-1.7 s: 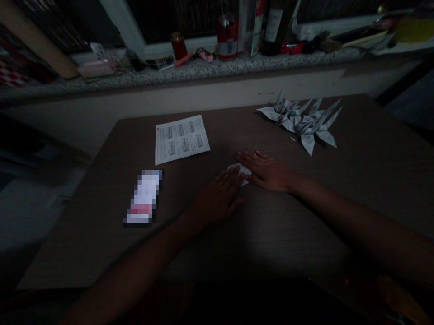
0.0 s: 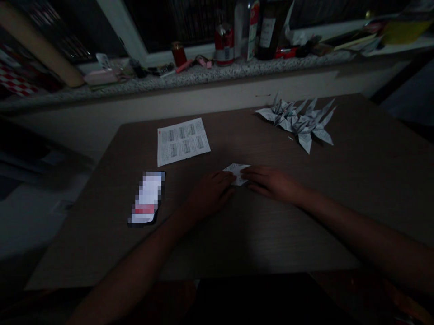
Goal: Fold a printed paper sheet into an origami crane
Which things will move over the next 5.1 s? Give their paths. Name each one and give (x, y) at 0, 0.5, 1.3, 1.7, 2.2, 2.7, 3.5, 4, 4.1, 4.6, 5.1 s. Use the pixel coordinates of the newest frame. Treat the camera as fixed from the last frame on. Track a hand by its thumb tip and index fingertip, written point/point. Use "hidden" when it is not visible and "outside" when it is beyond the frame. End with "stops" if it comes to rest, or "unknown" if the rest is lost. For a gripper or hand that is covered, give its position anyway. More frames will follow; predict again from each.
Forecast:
folded printed paper: (237, 174) (238, 182) stops
left hand: (232, 191)/(237, 179) (236, 196)/(240, 187) (237, 193)/(238, 189) (237, 191)/(238, 188) (236, 189)/(235, 188) (235, 187)/(236, 186) (234, 187)/(236, 185) (231, 195)/(240, 187) (230, 196)/(240, 188) (230, 195)/(240, 187) (234, 199)/(242, 187)
right hand: (250, 187)/(240, 180) (247, 193)/(239, 188) (247, 193)/(242, 190) (246, 189)/(242, 188) stops

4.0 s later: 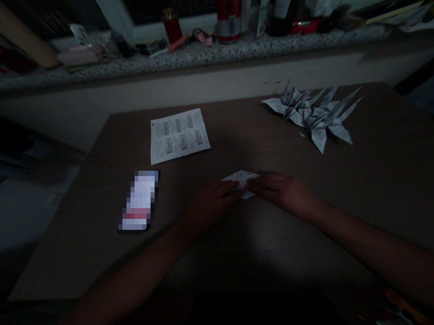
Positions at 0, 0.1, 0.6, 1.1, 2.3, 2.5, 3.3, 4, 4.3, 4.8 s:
left hand: (232, 199)/(243, 190) (231, 199)/(243, 190) (231, 198)/(243, 189) (235, 203)/(244, 189) (220, 204)/(234, 188) (219, 204)/(233, 188) (238, 215)/(244, 189) (237, 208)/(241, 188) (239, 208)/(245, 184) (239, 205)/(244, 184)
right hand: (260, 193)/(244, 190) (260, 192)/(245, 189) (257, 192)/(245, 189) (257, 193)/(247, 189) (259, 200)/(245, 188) (266, 200)/(248, 188) (259, 207)/(246, 190) (259, 204)/(245, 192) (257, 207)/(244, 193) (257, 208)/(244, 196)

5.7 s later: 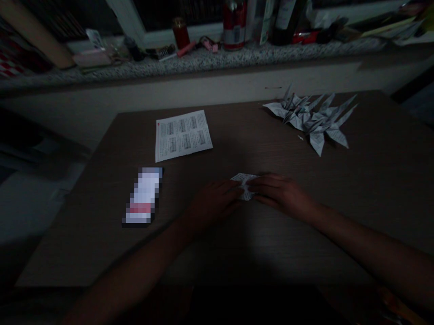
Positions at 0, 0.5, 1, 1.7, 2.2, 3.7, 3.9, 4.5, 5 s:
left hand: (240, 203)/(244, 193) (240, 197)/(243, 193) (240, 191)/(241, 187) (242, 200)/(245, 196) (242, 191)/(241, 188) (234, 199)/(246, 191) (233, 200)/(246, 191) (228, 208)/(238, 194) (226, 210)/(237, 194)
right hand: (255, 198)/(248, 193) (254, 197)/(249, 194) (254, 195)/(248, 191) (254, 199)/(250, 197) (255, 196)/(246, 193) (257, 202)/(245, 194) (257, 204)/(245, 195) (257, 204)/(246, 196) (267, 201)/(252, 197)

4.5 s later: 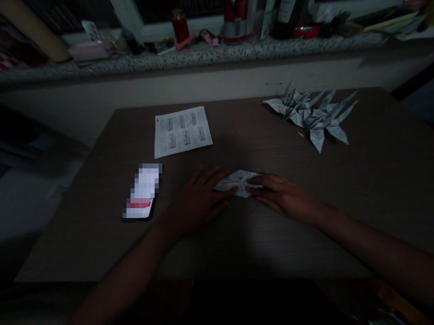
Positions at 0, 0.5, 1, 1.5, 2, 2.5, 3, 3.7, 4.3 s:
folded printed paper: (241, 183) (241, 184) (241, 183) (244, 176) (242, 181) (248, 186) stops
left hand: (228, 204)/(238, 190) (225, 206)/(236, 190) (217, 205)/(233, 192) (237, 211)/(245, 189) (237, 203)/(240, 185) (237, 201)/(246, 188) (237, 202)/(248, 195) stops
right hand: (257, 200)/(245, 192) (267, 197)/(252, 193) (267, 198)/(254, 193) (260, 203)/(250, 191) (258, 210)/(243, 197) (256, 189)/(253, 186) (254, 185)/(256, 187) (253, 186)/(253, 185) (264, 186)/(258, 186)

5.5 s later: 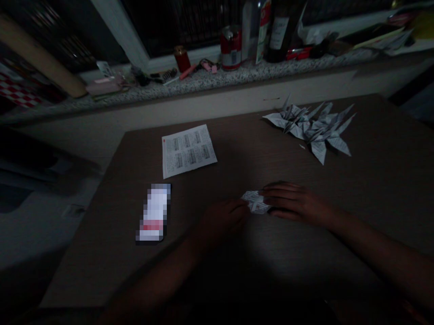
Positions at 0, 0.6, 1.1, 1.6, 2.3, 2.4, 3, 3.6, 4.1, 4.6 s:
folded printed paper: (255, 202) (259, 202) (257, 192) (255, 193) (254, 192) stops
left hand: (246, 216)/(250, 212) (247, 207)/(249, 203) (249, 198)/(249, 194) (254, 209)/(253, 199) (254, 206)/(256, 203) (253, 206)/(255, 203) (251, 197)/(250, 197) (250, 199)/(252, 197) (251, 218)/(254, 202) (258, 225)/(255, 201)
right hand: (272, 213)/(262, 204) (272, 200)/(267, 199) (263, 184)/(261, 184) (266, 207)/(259, 202) (265, 204)/(261, 203) (265, 204)/(261, 204) (262, 196)/(260, 195) (265, 201)/(257, 199) (269, 208)/(257, 199) (272, 220)/(257, 199)

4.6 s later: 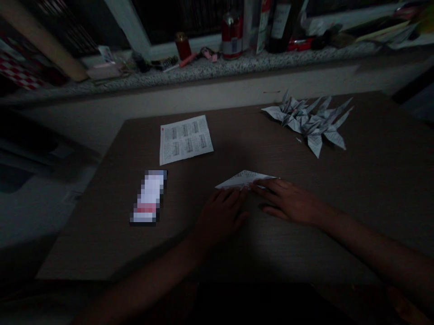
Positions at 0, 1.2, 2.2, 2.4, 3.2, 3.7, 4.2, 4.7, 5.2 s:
left hand: (248, 213)/(248, 190) (247, 208)/(244, 185) (231, 189)/(240, 180) (236, 191)/(241, 180) (240, 189)/(243, 185) (240, 185)/(240, 184) (239, 183)/(240, 181) (236, 189)/(244, 183) (237, 192)/(244, 184)
right hand: (262, 209)/(250, 189) (265, 207)/(253, 190) (256, 192)/(246, 185) (257, 188)/(246, 182) (251, 189)/(247, 186) (250, 184)/(246, 181) (253, 187)/(242, 183) stops

